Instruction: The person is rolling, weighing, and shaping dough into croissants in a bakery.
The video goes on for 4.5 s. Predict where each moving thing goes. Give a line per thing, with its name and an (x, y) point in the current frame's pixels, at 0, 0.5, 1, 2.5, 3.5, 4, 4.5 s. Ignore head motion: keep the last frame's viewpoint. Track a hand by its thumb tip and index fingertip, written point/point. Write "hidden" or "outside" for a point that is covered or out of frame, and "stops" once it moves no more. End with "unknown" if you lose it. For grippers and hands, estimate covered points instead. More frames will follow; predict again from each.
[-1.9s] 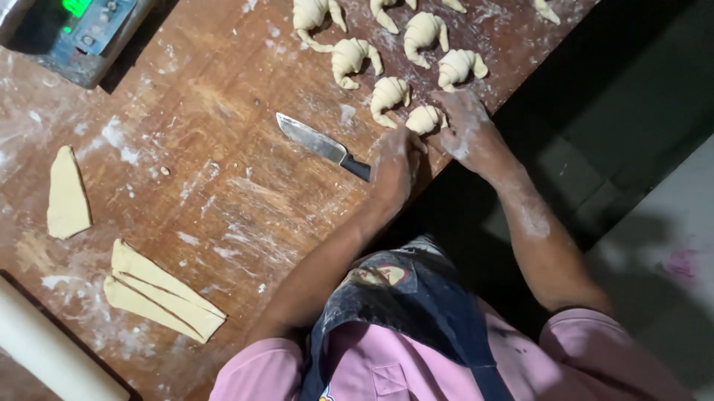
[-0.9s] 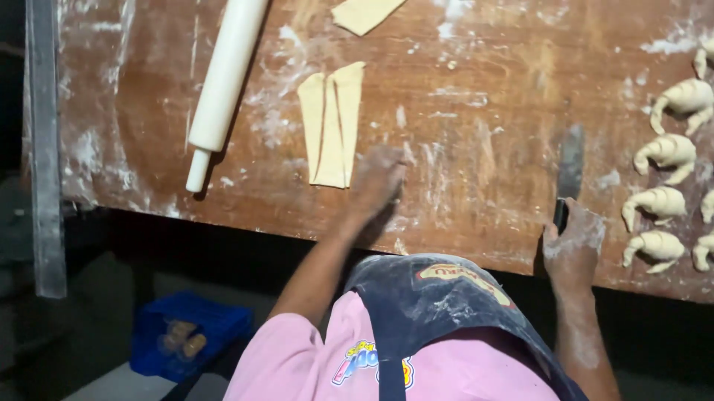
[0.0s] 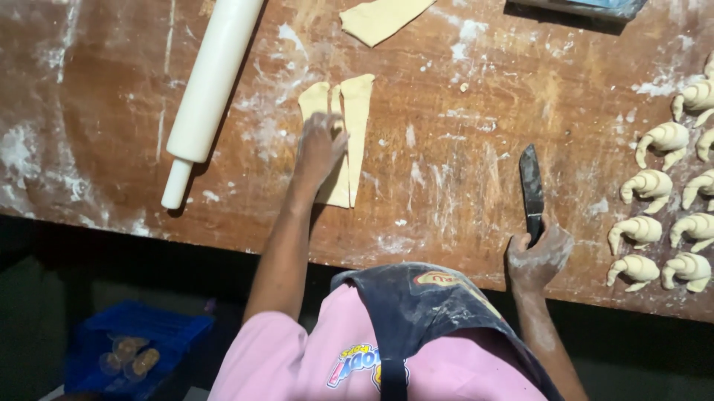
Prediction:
black-handled knife: (532, 198) (534, 195) (541, 203) (486, 115) (336, 63) (338, 38) (338, 38)
croissant dough piece: (357, 128) (358, 138) (400, 140) hidden outside outside outside
small dough bit: hidden hidden hidden hidden (328, 66) outside hidden
left hand: (347, 134)/(339, 117) (357, 100)/(350, 76) (417, 100)/(411, 84) (322, 31)/(322, 22) (324, 57)/(320, 42) outside outside
right hand: (527, 237)/(547, 219) (529, 234)/(547, 216) (539, 241)/(559, 223) (490, 155)/(490, 144) (369, 89)/(377, 65) outside outside

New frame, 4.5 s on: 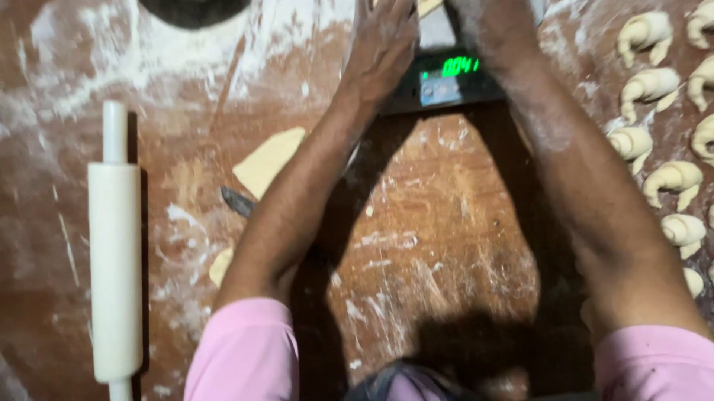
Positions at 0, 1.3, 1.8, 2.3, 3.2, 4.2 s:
black-handled knife: (239, 203) (239, 203) (369, 290) (350, 256) (265, 223) (231, 201)
croissant dough piece: (430, 7) (431, 26) (442, 48) (346, 89) (346, 89) (422, 19)
left hand: (408, 21)/(412, 11) (381, 25)/(363, 16) (394, 19)/(376, 26) (234, 165)/(228, 161) (190, 226)/(171, 204) (392, 39)/(401, 21)
right hand: outside/(445, 1) (290, 283)/(290, 266) (380, 315)/(376, 300) (369, 298)/(369, 282) (277, 237)/(280, 219) (477, 14)/(466, 18)

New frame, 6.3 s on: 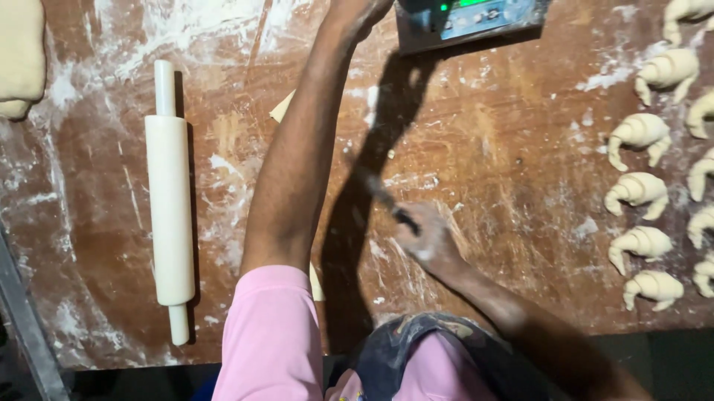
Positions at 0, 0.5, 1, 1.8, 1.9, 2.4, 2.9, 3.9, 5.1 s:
black-handled knife: (379, 194) (425, 259) (492, 280) (477, 287) (477, 285) (524, 282) (539, 242) stops
croissant dough piece: hidden (443, 149) (444, 142) (449, 220) (446, 220) (444, 227) (446, 222) (452, 214) (444, 187)
right hand: (401, 229)/(398, 213) (439, 294)/(439, 268) (506, 328)/(512, 305) (478, 334)/(485, 319) (476, 331)/(484, 318) (513, 333)/(522, 326) (466, 281)/(468, 263) (477, 250)/(477, 242) (457, 218)/(465, 187)

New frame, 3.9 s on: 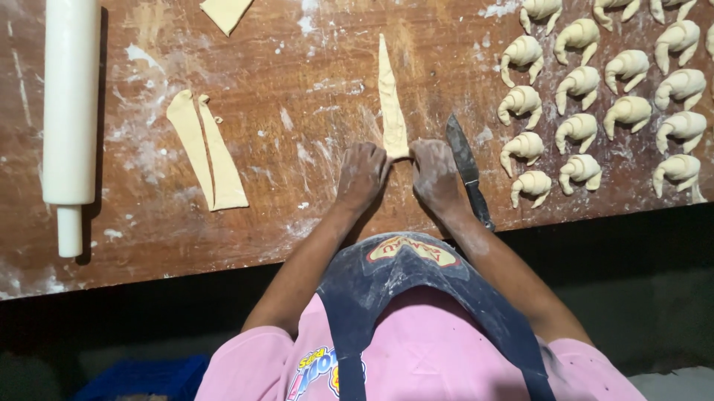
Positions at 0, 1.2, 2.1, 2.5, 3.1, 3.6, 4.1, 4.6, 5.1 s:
croissant dough piece: (392, 109) (386, 88) (390, 106) (395, 102) (392, 86) (394, 71) (396, 50) (388, 46) (384, 46)
left hand: (386, 162)/(382, 153) (380, 133)/(380, 108) (401, 161)/(377, 122) (408, 164)/(374, 113) (406, 139)/(373, 93) (406, 120)/(371, 68) (409, 91)/(378, 33) (367, 67)/(366, 45) (378, 64)/(367, 53)
right hand: (412, 155)/(413, 147) (395, 131)/(403, 99) (386, 157)/(408, 116) (391, 157)/(416, 108) (399, 128)/(416, 90) (395, 110)/(409, 66) (397, 91)/(416, 39) (403, 68)/(411, 41) (381, 61)/(393, 30)

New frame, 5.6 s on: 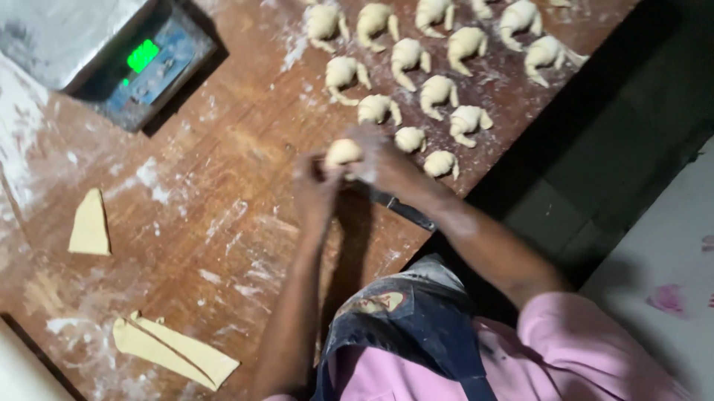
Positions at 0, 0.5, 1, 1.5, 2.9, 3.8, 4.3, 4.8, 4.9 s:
black-handled knife: (396, 206) (396, 206) (396, 206) (396, 206) (262, 197) (288, 181) (296, 179) (187, 216) (109, 264)
croissant dough piece: (344, 153) (500, 87) (502, 79) (487, 70) stops
croissant dough piece: (192, 349) (192, 349) (192, 349) (192, 349) (156, 342) outside (17, 26) stops
left hand: (341, 165)/(324, 153) (503, 94)/(492, 79) (514, 96)/(507, 95) (424, 154)/(424, 144) (180, 376)/(177, 383) outside outside (5, 318)/outside (10, 314)/outside
right hand: (347, 163)/(341, 139) (509, 100)/(505, 68) (522, 93)/(524, 55) (475, 105)/(475, 90) (300, 209)/(286, 189) (323, 204)/(309, 180) (329, 205)/(315, 178) (228, 236)/(213, 213) (161, 274)/(147, 254)

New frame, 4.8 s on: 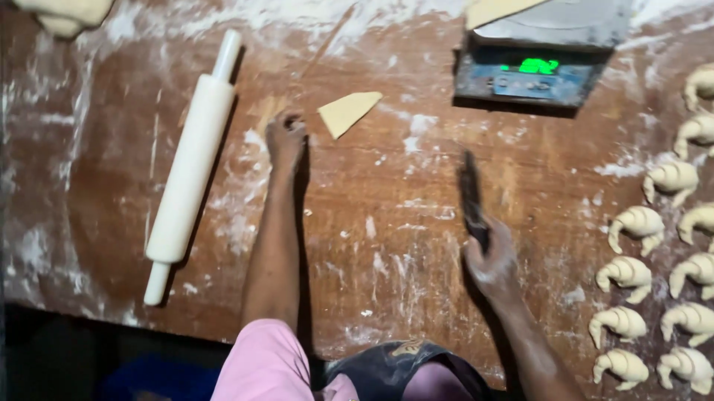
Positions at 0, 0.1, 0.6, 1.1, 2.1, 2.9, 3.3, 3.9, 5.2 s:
black-handled knife: (473, 203) (405, 174) (317, 126) (337, 132) (337, 132) (337, 132) (311, 141) (457, 283) (393, 217)
croissant dough piece: (502, 9) (502, 9) (502, 9) (502, 9) outside (506, 6) (509, 8) (500, 45) (390, 235)
flat dough scrap: (348, 111) (348, 111) (329, 110) (334, 105) stops
small dough bit: hidden hidden (305, 125) (390, 106) hidden hidden hidden hidden hidden
left hand: (298, 122)/(299, 113) (300, 122)/(300, 110) (310, 123)/(300, 121) (389, 104)/(389, 88) (477, 16)/outside outside (478, 5)/(465, 3) (486, 45)/(487, 36) (352, 202)/(351, 195)
right hand: (471, 239)/(483, 217) (416, 212)/(420, 190) (339, 152)/(345, 170) (406, 107)/(403, 90) outside (346, 179)/(348, 173) (359, 197)/(354, 182) (473, 319)/(474, 293) (409, 252)/(414, 242)

